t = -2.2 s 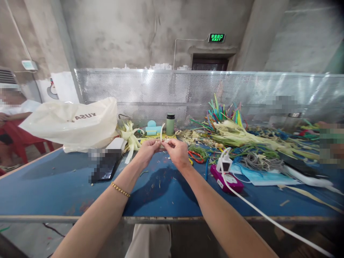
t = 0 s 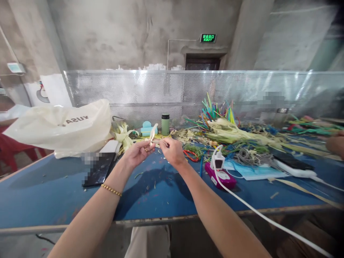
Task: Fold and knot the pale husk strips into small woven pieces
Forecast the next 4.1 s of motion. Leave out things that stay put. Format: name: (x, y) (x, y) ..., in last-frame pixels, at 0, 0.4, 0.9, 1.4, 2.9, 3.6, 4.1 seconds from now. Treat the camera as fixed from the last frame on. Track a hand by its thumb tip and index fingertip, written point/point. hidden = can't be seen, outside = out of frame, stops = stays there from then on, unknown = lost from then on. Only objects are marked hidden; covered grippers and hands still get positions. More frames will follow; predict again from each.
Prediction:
left hand: (151, 143)/(152, 141) (152, 141)/(152, 140) (150, 142)/(148, 143) (154, 144)/(151, 147) (159, 144)/(159, 145) (161, 145)/(160, 146) (162, 147)/(162, 148)
right hand: (161, 141)/(161, 148) (159, 143)/(159, 152) (157, 148)/(151, 143) (154, 146)/(155, 147) (161, 139)/(161, 143) (159, 142)/(160, 144) (158, 142)/(160, 144)

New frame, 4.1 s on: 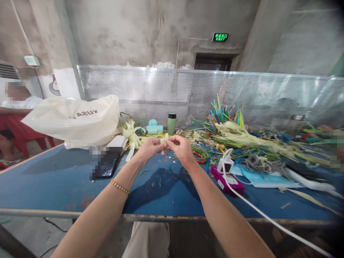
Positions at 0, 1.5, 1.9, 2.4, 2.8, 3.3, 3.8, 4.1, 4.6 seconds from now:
pale woven husk strip piece: (165, 142) (162, 143) (164, 144) (163, 144) (166, 150) (169, 154) (171, 153) (171, 152) (168, 146)
left hand: (170, 146)/(170, 147) (165, 148)/(164, 149) (167, 147)/(165, 149) (166, 147)/(164, 151) (164, 153)/(162, 156) (169, 160)/(161, 161) (173, 161)/(162, 161) (176, 158)/(165, 162) (170, 146)/(163, 153)
right hand: (166, 141)/(167, 143) (164, 143)/(162, 145) (168, 144)/(167, 145) (166, 143)/(168, 143) (166, 144)/(165, 146) (166, 141)/(166, 142) (167, 140)/(167, 143) (169, 139)/(168, 142) (173, 133)/(171, 140)

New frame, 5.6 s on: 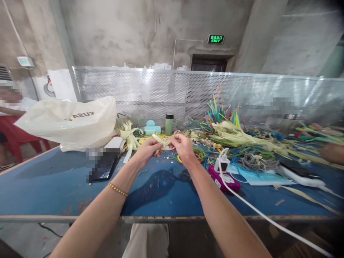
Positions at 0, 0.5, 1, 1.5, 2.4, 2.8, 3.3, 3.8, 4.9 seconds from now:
left hand: (165, 144)/(161, 148) (166, 142)/(166, 147) (166, 144)/(163, 150) (166, 143)/(161, 149) (168, 147)/(165, 153) (169, 152)/(165, 156) (162, 140)/(161, 144) (167, 144)/(162, 151) (166, 142)/(163, 151)
right hand: (169, 136)/(171, 139) (164, 140)/(166, 144) (166, 139)/(168, 142) (164, 140)/(166, 143) (164, 143)/(165, 144) (163, 143)/(165, 144) (162, 144)/(163, 150) (164, 145)/(165, 150) (166, 140)/(167, 145)

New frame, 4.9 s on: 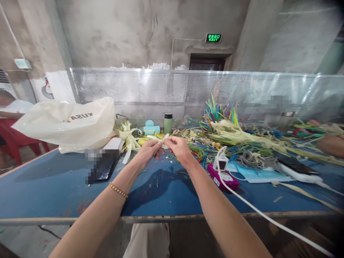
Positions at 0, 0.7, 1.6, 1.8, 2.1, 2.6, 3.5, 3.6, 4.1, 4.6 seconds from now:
pale woven husk strip piece: (162, 142) (165, 142) (162, 145) (163, 146) (165, 150) (164, 148) (158, 141) (158, 141) (157, 141) (165, 145)
left hand: (165, 142)/(162, 151) (166, 144)/(166, 149) (167, 145)/(164, 152) (167, 147)/(164, 154) (169, 154)/(166, 158) (167, 148)/(164, 152) (162, 140)/(161, 141) (161, 139)/(160, 141) (157, 136)/(157, 137) (169, 148)/(170, 147)
right hand: (165, 139)/(166, 145) (168, 139)/(170, 143) (164, 143)/(162, 144) (164, 142)/(163, 143) (163, 145)/(164, 147) (169, 137)/(168, 139) (160, 147)/(161, 154) (160, 147)/(161, 154) (159, 149)/(160, 155) (165, 138)/(168, 144)

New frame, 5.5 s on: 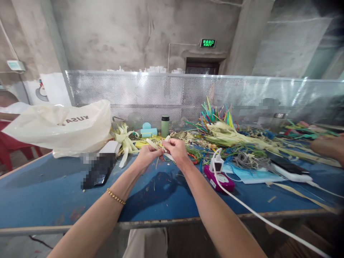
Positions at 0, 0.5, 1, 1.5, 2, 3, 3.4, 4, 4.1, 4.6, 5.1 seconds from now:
left hand: (167, 150)/(165, 158) (161, 145)/(161, 151) (162, 148)/(160, 149) (160, 146)/(158, 147) (163, 154)/(160, 158) (168, 156)/(163, 161) (163, 153)/(164, 153) (163, 147)/(161, 149) (163, 147)/(160, 149) (163, 145)/(159, 149) (161, 145)/(158, 147)
right hand: (162, 141)/(167, 149) (157, 146)/(163, 153) (161, 148)/(163, 151) (162, 147)/(164, 152) (164, 143)/(165, 148) (162, 145)/(164, 151) (169, 139)/(167, 143) (160, 147)/(159, 150) (159, 148)/(158, 150) (161, 146)/(161, 150) (161, 146)/(161, 149)

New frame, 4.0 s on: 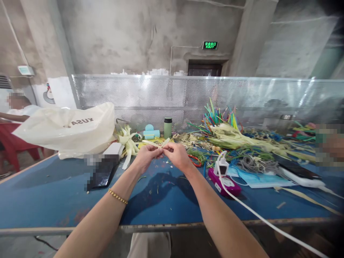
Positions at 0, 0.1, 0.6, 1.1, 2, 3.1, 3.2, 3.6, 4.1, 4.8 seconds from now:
left hand: (165, 150)/(164, 152) (165, 150)/(163, 152) (165, 148)/(162, 151) (164, 147)/(161, 149) (167, 151)/(165, 153) (159, 151)/(162, 152) (156, 151)/(159, 151) (159, 153)/(161, 153) (159, 150)/(163, 151) (164, 150)/(167, 149)
right hand: (162, 150)/(161, 152) (162, 150)/(160, 152) (163, 148)/(164, 152) (164, 149)/(164, 151) (166, 145)/(169, 150) (168, 143)/(167, 140) (163, 149)/(160, 144) (163, 150)/(162, 153) (163, 147)/(165, 152) (165, 145)/(167, 151)

